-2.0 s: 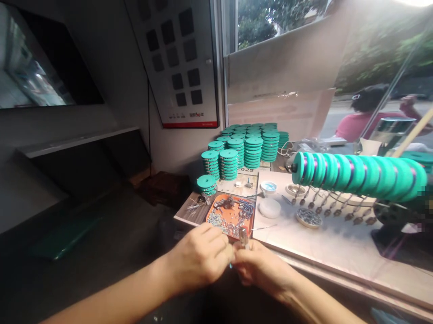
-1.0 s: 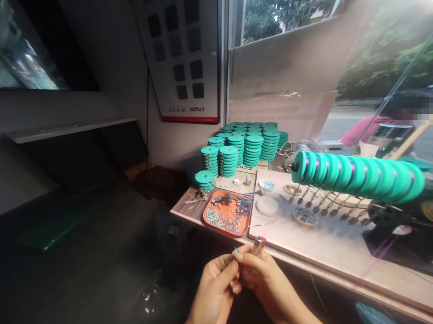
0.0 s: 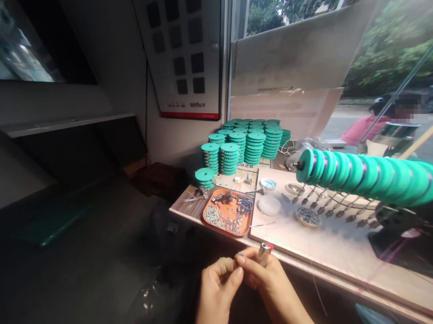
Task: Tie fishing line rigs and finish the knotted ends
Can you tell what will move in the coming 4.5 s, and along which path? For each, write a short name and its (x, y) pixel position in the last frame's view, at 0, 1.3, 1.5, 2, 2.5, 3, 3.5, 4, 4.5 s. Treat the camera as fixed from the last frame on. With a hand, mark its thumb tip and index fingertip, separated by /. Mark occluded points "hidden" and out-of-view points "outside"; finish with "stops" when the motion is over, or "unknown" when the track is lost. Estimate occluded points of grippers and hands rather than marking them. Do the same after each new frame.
lighter with red button: (264, 254) (262, 262) (262, 261) (264, 260) (265, 264) (262, 264) (251, 255) (256, 257) (240, 263)
bunch of blue-sleeved fishing line ends: (237, 257) (234, 258) (235, 260) (233, 258) (232, 257) (230, 256) (235, 262) (223, 264) (214, 262)
left hand: (247, 266)/(250, 282) (240, 265)/(243, 282) (243, 267)/(245, 286) (240, 266)/(242, 282) (238, 264)/(241, 277) (235, 263)/(241, 274) (238, 269)/(240, 278) (225, 266)/(225, 280) (218, 266)/(219, 285)
right hand: (237, 254)/(240, 265) (236, 257)/(231, 263) (235, 259)/(232, 265) (237, 258)/(234, 265) (237, 257)/(234, 259) (235, 258)/(232, 261) (235, 266)/(234, 257) (237, 261)/(235, 258) (216, 262)/(218, 270)

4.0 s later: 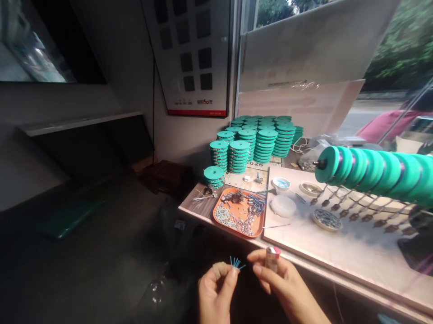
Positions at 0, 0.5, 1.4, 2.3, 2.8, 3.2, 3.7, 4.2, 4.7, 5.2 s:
lighter with red button: (271, 259) (255, 265) (228, 283) (217, 284) (210, 285) stops
bunch of blue-sleeved fishing line ends: (236, 265) (226, 262) (210, 272) (201, 273) (195, 276) (196, 275) (199, 280) (201, 284) (203, 285) (204, 288)
left hand: (239, 267)/(239, 282) (232, 267)/(232, 286) (210, 271)/(206, 294) (201, 273)/(197, 295) (195, 274)/(191, 297) (197, 274)/(192, 296) (197, 279)/(193, 299) (198, 283)/(192, 303) (200, 284)/(193, 304) (200, 288)/(193, 305)
right hand: (252, 263)/(249, 259) (229, 263)/(230, 271) (227, 262)/(229, 293) unknown

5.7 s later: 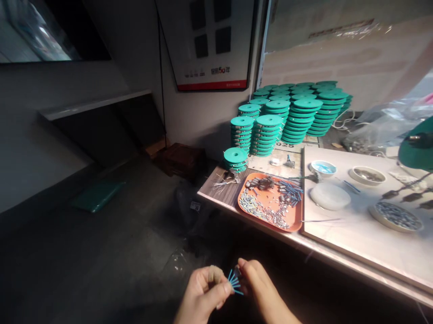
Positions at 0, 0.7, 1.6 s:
left hand: (231, 282)/(223, 295) (230, 285)/(224, 296) (233, 292)/(226, 299)
right hand: (238, 255)/(248, 293) (240, 256)/(244, 285) (237, 257)/(244, 280)

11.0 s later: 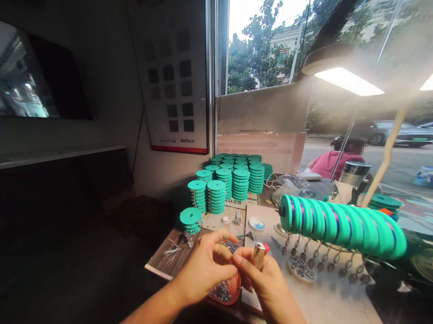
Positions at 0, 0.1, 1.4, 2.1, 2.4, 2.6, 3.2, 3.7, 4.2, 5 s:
lighter with red button: (259, 256) (266, 255) (267, 273) (275, 270) (275, 287) (267, 292) (272, 302) (268, 307) outside outside
bunch of blue-sleeved fishing line ends: (233, 257) (239, 263) (242, 275) (246, 280) (247, 302) (253, 310) (251, 318) outside (257, 320) outside
left hand: (239, 274)/(238, 247) (241, 279)/(237, 247) (243, 276)/(233, 254) (246, 275)/(235, 260) (245, 289)/(246, 313) (258, 312)/outside (248, 309)/outside (254, 323)/outside (256, 320)/outside outside
right hand: (235, 255)/(234, 266) (240, 253)/(238, 263) (242, 272)/(244, 286) (247, 279)/(248, 273) (248, 310)/(266, 296) (249, 322)/(259, 306) outside/(267, 313) outside/(255, 320) outside/(265, 320) outside

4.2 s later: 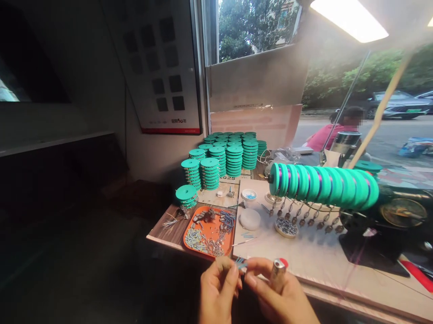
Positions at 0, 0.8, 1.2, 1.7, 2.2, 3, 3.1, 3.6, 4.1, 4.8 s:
lighter with red button: (278, 274) (272, 271) (271, 272) (271, 269) (271, 273) (254, 283) (255, 283) (255, 282) (253, 280) (245, 289)
bunch of blue-sleeved fishing line ends: (241, 265) (245, 268) (246, 267) (247, 270) (247, 271) (222, 279) (222, 278) (225, 280) (224, 282) (219, 292)
left hand: (239, 265)/(240, 283) (251, 278)/(254, 295) (251, 278)/(256, 288) (254, 280)/(259, 282) (250, 282)/(253, 299) (226, 286)/(229, 307) (225, 287)/(229, 307) (231, 289)/(234, 306) (231, 289)/(234, 307) (218, 298)/(219, 313)
right hand: (250, 274)/(247, 265) (245, 272)/(241, 270) (244, 271)/(241, 275) (246, 271)/(245, 279) (244, 274)/(241, 282) (227, 282)/(227, 295) (227, 283)/(229, 295) (229, 285)/(231, 275) (226, 281)/(229, 289) (218, 299)/(220, 287)

